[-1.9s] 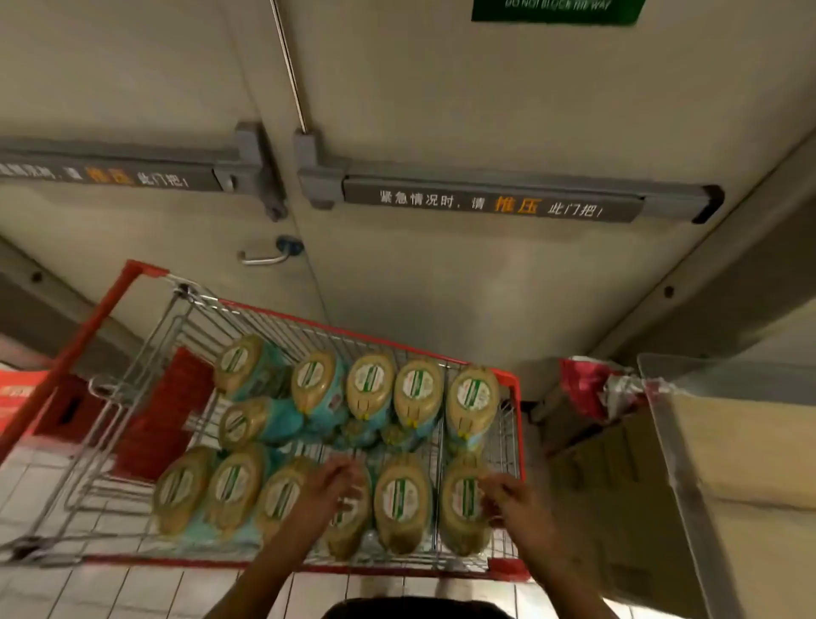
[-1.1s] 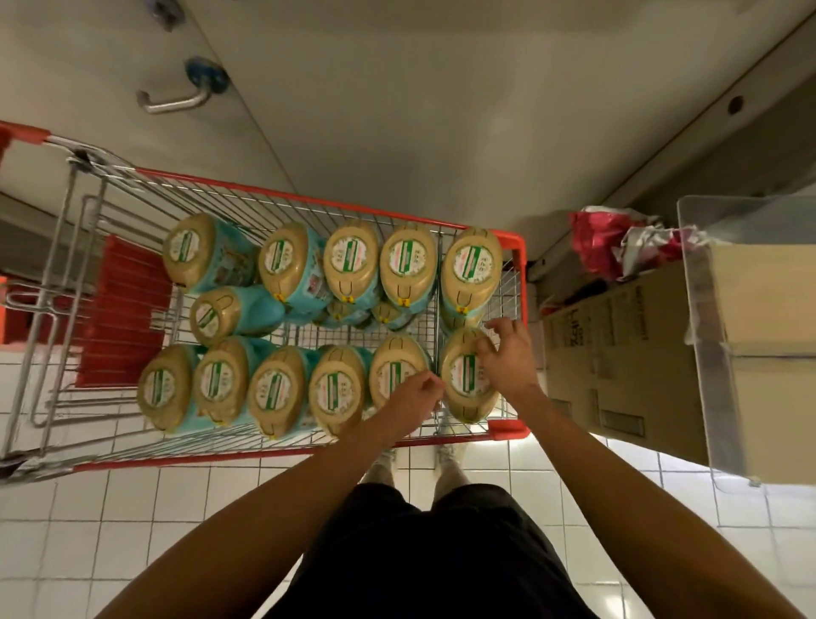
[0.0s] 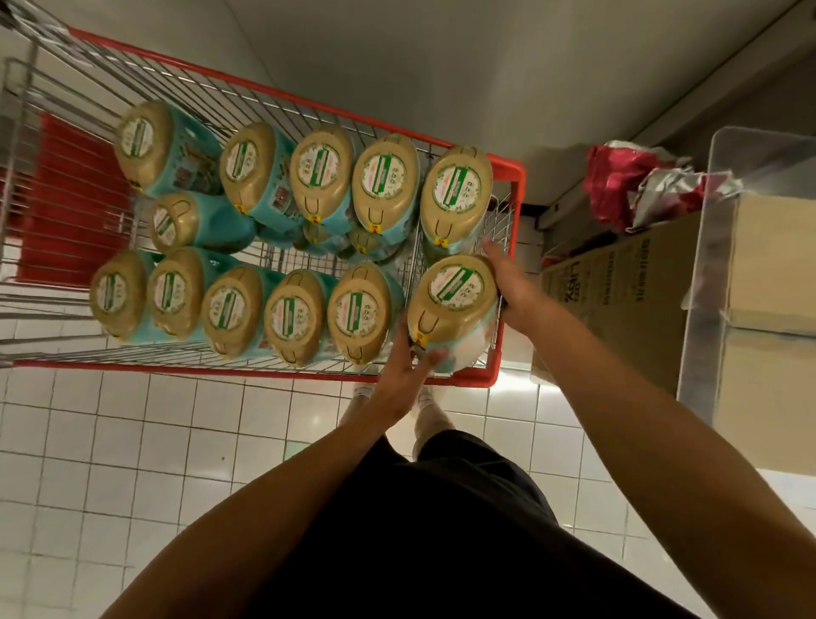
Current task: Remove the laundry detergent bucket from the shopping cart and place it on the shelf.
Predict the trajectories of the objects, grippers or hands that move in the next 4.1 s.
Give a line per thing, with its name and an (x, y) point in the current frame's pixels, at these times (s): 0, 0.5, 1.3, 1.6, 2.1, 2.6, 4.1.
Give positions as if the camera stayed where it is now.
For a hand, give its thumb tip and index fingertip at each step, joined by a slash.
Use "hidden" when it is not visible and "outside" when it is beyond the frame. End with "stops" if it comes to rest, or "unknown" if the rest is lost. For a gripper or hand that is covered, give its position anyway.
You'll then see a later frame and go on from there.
teal detergent bucket with gold lid: (454, 310) (431, 321) (461, 402) (518, 514) outside outside outside
left hand: (447, 344)/(423, 300) (373, 270)/(402, 277) (447, 328)/(468, 353) (546, 451)/(536, 469) outside outside outside
right hand: (482, 240)/(455, 264) (473, 293)/(471, 280) (538, 414)/(524, 392) (606, 572)/(572, 529) outside outside outside

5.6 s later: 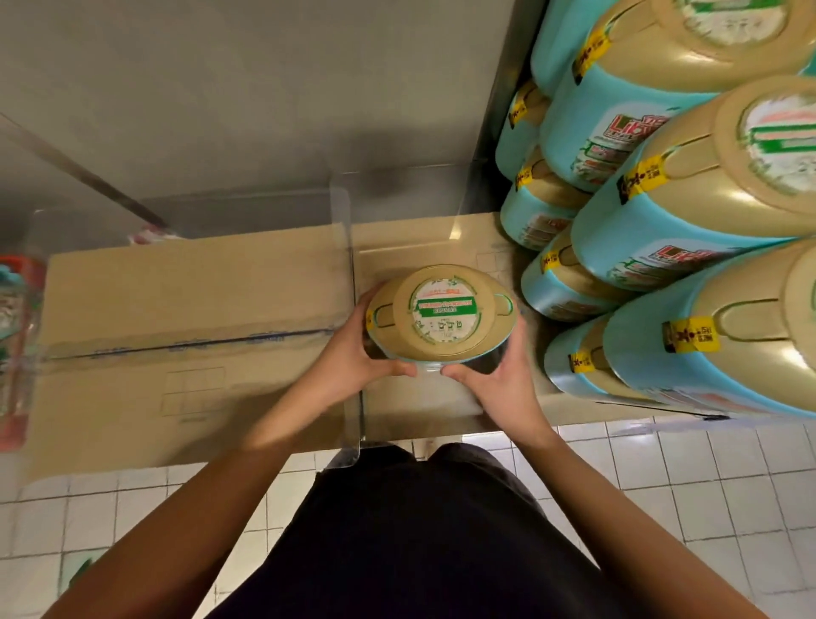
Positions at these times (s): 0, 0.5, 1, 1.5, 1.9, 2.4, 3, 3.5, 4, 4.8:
teal detergent bucket with gold lid: (441, 319) (442, 213) (444, 159) (443, 149) (443, 149) (443, 149) (443, 149) hidden hidden hidden
left hand: (423, 370)/(394, 284) (416, 268)/(395, 193) (422, 205)/(398, 140) (393, 240)/(376, 181) (343, 326)/(344, 303) (276, 489)/(282, 478) outside outside outside outside
right hand: (437, 370)/(490, 296) (437, 253)/(493, 206) (438, 193)/(494, 162) (435, 237)/(482, 209) (414, 338)/(441, 307) (399, 480)/(401, 451) outside outside outside outside

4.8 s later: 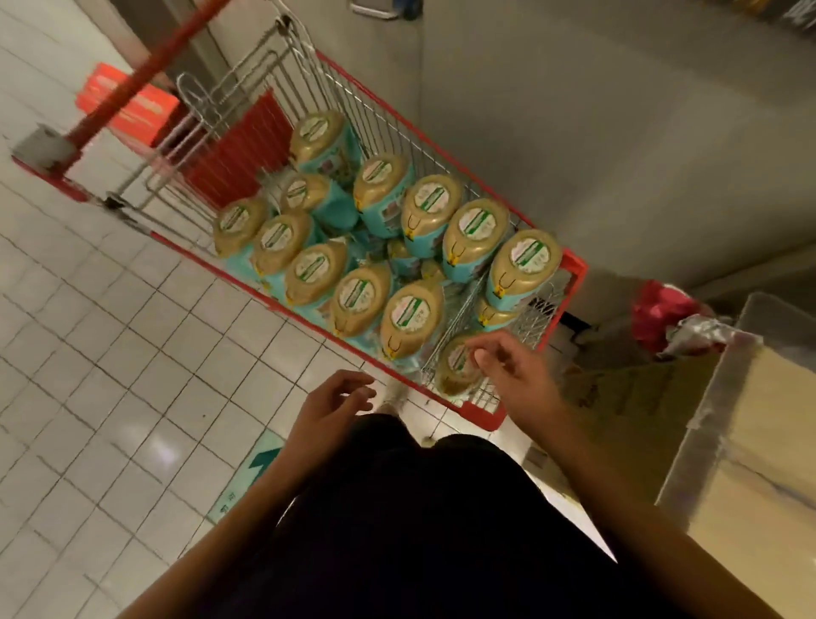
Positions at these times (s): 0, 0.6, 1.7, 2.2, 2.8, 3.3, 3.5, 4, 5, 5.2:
teal detergent bucket with gold lid: (523, 268) (523, 268) (518, 270) (499, 247) (499, 275) (562, 400) (590, 501) outside outside outside
left hand: (368, 389)/(376, 381) (486, 310)/(481, 289) (511, 299)/(493, 255) (492, 219)/(478, 223) (497, 239)/(491, 250) (572, 363)/(570, 363) (622, 490)/(599, 452) outside outside outside
right hand: (478, 355)/(468, 350) (538, 295)/(545, 278) (533, 300)/(537, 232) (533, 203)/(539, 210) (524, 262)/(540, 266) (609, 410)/(619, 414) (641, 537)/(656, 541) outside outside outside

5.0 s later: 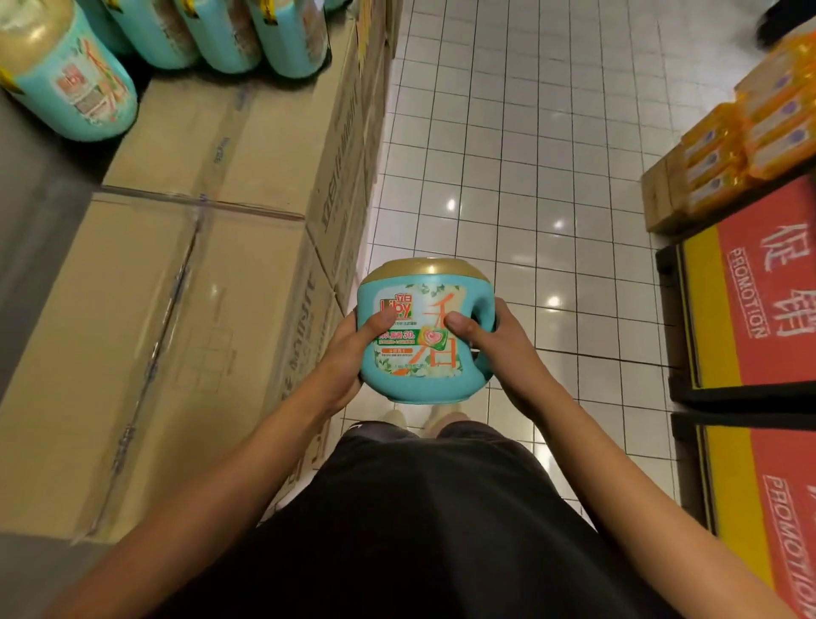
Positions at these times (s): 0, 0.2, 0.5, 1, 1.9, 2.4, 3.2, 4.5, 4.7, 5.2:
teal detergent bucket with gold lid: (425, 331) (422, 265) (430, 156) (372, 12) outside (136, 2) (107, 14) (217, 11) (217, 11) hidden
left hand: (402, 313)/(400, 305) (395, 269)/(397, 267) (397, 191)/(395, 204) (343, 79)/(341, 123) (230, 93)/(180, 128) (193, 122)/(127, 117) (162, 111)/(91, 110) (453, 282)/(443, 276) (501, 330)/(488, 320) (579, 517)/(558, 503)
right hand: (447, 317)/(458, 300) (444, 266)/(452, 260) (442, 181)/(444, 184) (373, 76)/(368, 84) (247, 86)/(208, 41) (185, 67)/(163, 17) (170, 73)/(155, 30) (403, 177)/(402, 183) (413, 222)/(415, 232) (438, 402)/(451, 421)

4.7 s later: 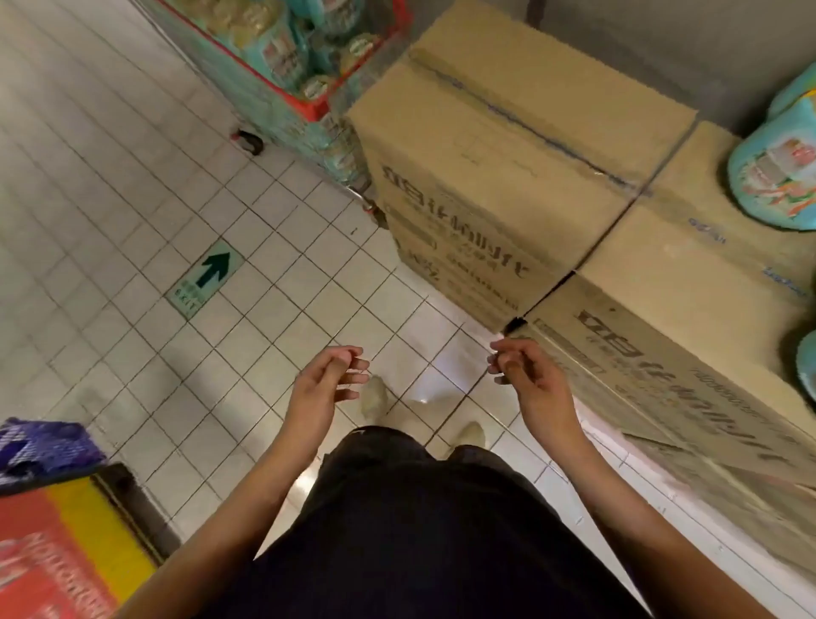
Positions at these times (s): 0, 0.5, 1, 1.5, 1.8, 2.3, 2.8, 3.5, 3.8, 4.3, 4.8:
teal detergent bucket with gold lid: (360, 54) (360, 54) (360, 54) (360, 54) (360, 54) (360, 54) (360, 54) (364, 53) (363, 50) outside outside
left hand: (343, 356)/(361, 356) (186, 314)/(207, 312) (141, 166)/(159, 165) (103, 87)/(118, 86) (108, 40)/(120, 40) outside (297, 30)/(301, 36) (361, 76)/(350, 70) (359, 74)/(352, 67) outside outside
right hand: (507, 361)/(491, 350) (330, 269)/(306, 262) (292, 197)/(274, 187) (232, 53)/(218, 44) outside outside (332, 15)/(350, 4) (373, 61)/(369, 29) (373, 61)/(370, 29) outside outside

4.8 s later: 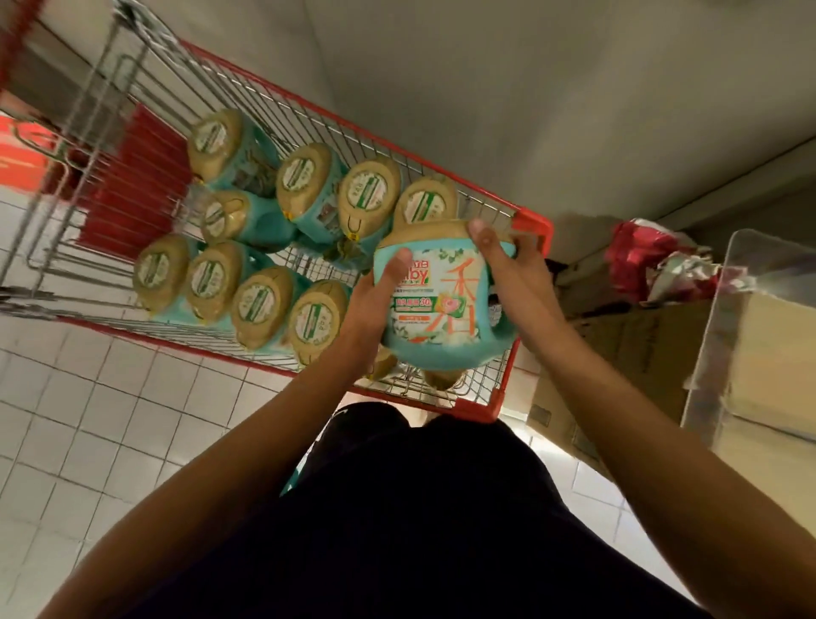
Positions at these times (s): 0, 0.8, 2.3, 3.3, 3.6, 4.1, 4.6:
teal detergent bucket with gold lid: (442, 295) (458, 452) outside outside outside outside outside
left hand: (408, 254)/(418, 272) (465, 403)/(461, 402) outside outside outside outside outside
right hand: (474, 224)/(475, 254) (541, 467)/(513, 443) outside outside outside outside outside

